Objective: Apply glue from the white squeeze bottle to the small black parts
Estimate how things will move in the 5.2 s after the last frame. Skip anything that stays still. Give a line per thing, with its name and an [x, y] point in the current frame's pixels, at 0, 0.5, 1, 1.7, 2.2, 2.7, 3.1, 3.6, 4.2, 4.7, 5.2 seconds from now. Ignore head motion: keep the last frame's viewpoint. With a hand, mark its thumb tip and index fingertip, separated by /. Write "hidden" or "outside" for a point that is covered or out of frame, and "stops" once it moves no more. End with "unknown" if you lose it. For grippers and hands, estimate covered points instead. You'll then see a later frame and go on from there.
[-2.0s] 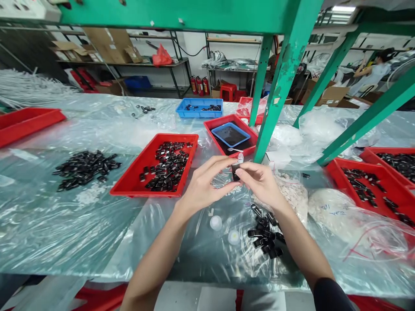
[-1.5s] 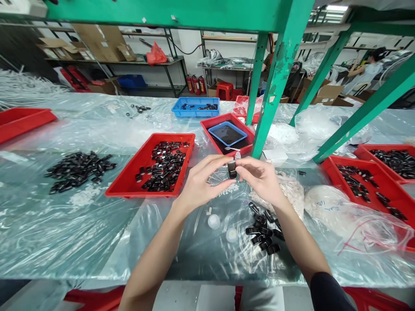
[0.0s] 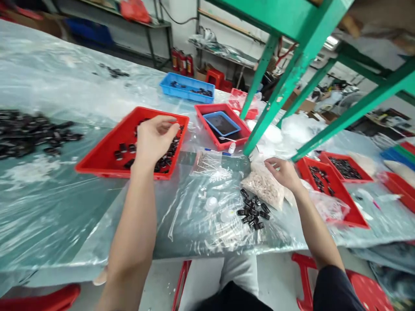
small black plastic part: hidden hidden hidden hidden [235, 198] [254, 189] [217, 190] [248, 199] [244, 203] [263, 151] [273, 148]
white squeeze bottle with yellow nozzle: [227, 214] [227, 214] [227, 214] [227, 214] [227, 214] [227, 214] [227, 214] [227, 214] [231, 205] [247, 142] [236, 133]
right hand: [266, 164]/[264, 166] [349, 181]/[343, 184] [268, 220]/[266, 214] [247, 199]/[244, 196] [229, 196]/[234, 202] [242, 187]/[254, 194] [215, 193]/[205, 191] [237, 208]/[233, 200] [230, 210]/[229, 199] [246, 144]/[246, 144] [270, 144]/[268, 143]

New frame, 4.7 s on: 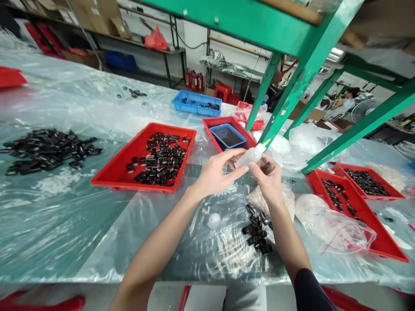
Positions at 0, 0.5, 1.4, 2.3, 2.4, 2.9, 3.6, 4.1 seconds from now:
small black plastic part: [267, 168] [277, 164] [273, 160] [271, 162] [271, 162] [264, 168] [271, 168] [270, 169]
white squeeze bottle with yellow nozzle: [250, 157] [238, 149] [227, 152] [232, 161] [232, 161] [225, 163] stops
left hand: [248, 168]/[250, 152] [238, 150]/[239, 146] [226, 141]/[228, 153] [233, 150]/[233, 158] [233, 151]/[232, 158] [227, 154]/[228, 156] [229, 157]/[229, 156] [229, 157]/[230, 156]
right hand: [248, 161]/[250, 159] [275, 159]/[272, 158] [279, 159]/[269, 159] [279, 160]/[267, 159] [278, 161]/[267, 159] [272, 164]/[260, 164] [277, 166]/[267, 165] [277, 167]/[265, 165]

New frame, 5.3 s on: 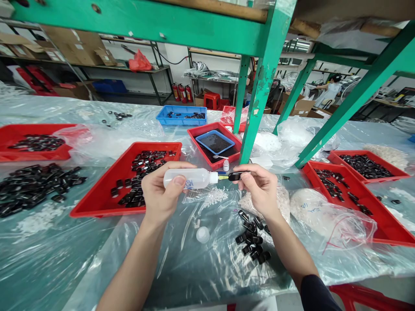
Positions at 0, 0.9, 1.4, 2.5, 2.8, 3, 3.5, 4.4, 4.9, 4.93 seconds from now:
small black plastic part: [235, 176] [235, 176] [236, 174] [234, 172] [234, 173] [234, 173] [235, 173] [234, 174] [242, 172] [244, 171]
left hand: [182, 175]/[191, 169] [186, 175]/[192, 169] [182, 171]/[193, 168] [179, 171]/[190, 166] [178, 170]/[191, 167] [178, 170]/[190, 166] [180, 170]/[191, 167] [180, 173]/[190, 168] [178, 166]/[194, 167] [178, 165]/[195, 165]
right hand: [241, 173]/[233, 172] [240, 172]/[234, 173] [241, 171]/[233, 169] [235, 177]/[236, 167] [237, 177]/[237, 168] [237, 177]/[237, 169] [236, 178]/[240, 168] [237, 178]/[239, 165] [239, 178]/[243, 164] [240, 177]/[245, 163]

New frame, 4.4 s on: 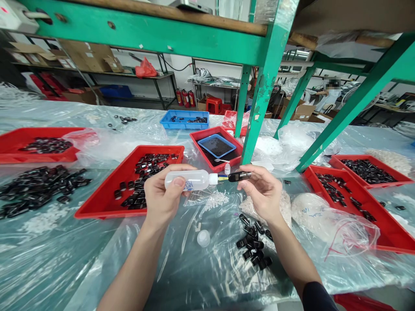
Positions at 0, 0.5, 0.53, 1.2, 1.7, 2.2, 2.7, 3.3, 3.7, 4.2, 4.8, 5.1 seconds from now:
small black plastic part: [236, 177] [244, 175] [246, 175] [275, 162] [267, 160] [260, 160] [263, 160] [265, 158] [262, 160] [248, 164] [249, 167] [263, 161]
white squeeze bottle with yellow nozzle: [190, 181] [196, 176] [198, 176] [189, 201] [177, 220] stops
white squeeze bottle with white nozzle: [204, 238] [204, 238] [204, 238] [204, 238] [204, 238] [204, 238] [204, 238] [209, 237] [214, 183] [205, 169] [213, 181] [218, 241]
left hand: [185, 175]/[194, 171] [183, 169]/[197, 170] [183, 168]/[198, 169] [194, 213]/[183, 197] [189, 224]/[173, 219] [154, 239]/[146, 236] [207, 255]/[198, 233] [212, 243]/[207, 234] [212, 193]/[213, 178] [206, 171]/[206, 156] [219, 187]/[213, 169] [224, 247]/[217, 234]
right hand: [239, 181]/[241, 169] [241, 181]/[244, 168] [241, 180]/[246, 167] [269, 169]/[276, 159] [266, 163]/[265, 154] [259, 164]/[257, 155] [261, 165]/[262, 156] [263, 163]/[264, 154] [261, 165]/[261, 155] [247, 169]/[248, 160] [247, 170]/[251, 162] [262, 166]/[265, 157]

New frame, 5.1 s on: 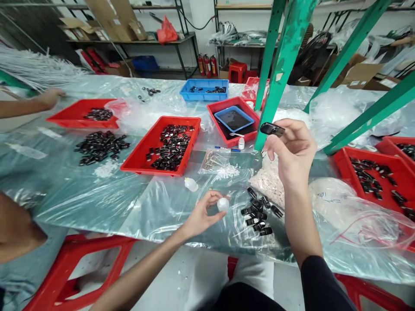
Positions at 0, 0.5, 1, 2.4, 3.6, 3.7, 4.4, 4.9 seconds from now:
small black plastic part: [271, 130] [276, 127] [271, 129] [247, 141] [239, 149] [239, 149] [238, 151] [263, 140]
left hand: [227, 211]/[222, 200] [216, 197]/[222, 189] [228, 191]/[229, 195] unknown
right hand: [268, 135]/[275, 125] [273, 132]/[278, 122] [268, 134]/[272, 124] [243, 147]/[246, 135] [239, 155]/[238, 143] [239, 155]/[238, 144] [237, 155]/[237, 146] [262, 143]/[262, 136]

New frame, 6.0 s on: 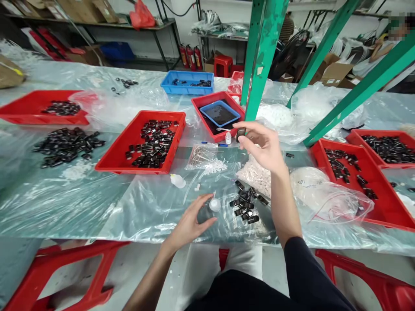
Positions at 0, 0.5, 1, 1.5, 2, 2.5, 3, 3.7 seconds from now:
small black plastic part: [241, 135] [237, 134] [236, 135] [235, 133] [229, 134] [230, 133] [222, 138] [223, 139]
white squeeze bottle with white nozzle: [215, 205] [215, 205] [215, 205] [207, 158] [198, 129] [198, 123] [190, 126] [191, 134]
right hand: [237, 137]/[233, 128] [234, 137]/[231, 127] [231, 141]/[232, 134] [232, 139]/[230, 133] [228, 140]/[226, 134] [227, 137]/[225, 132] [219, 142]/[218, 137] [220, 143]/[218, 139]

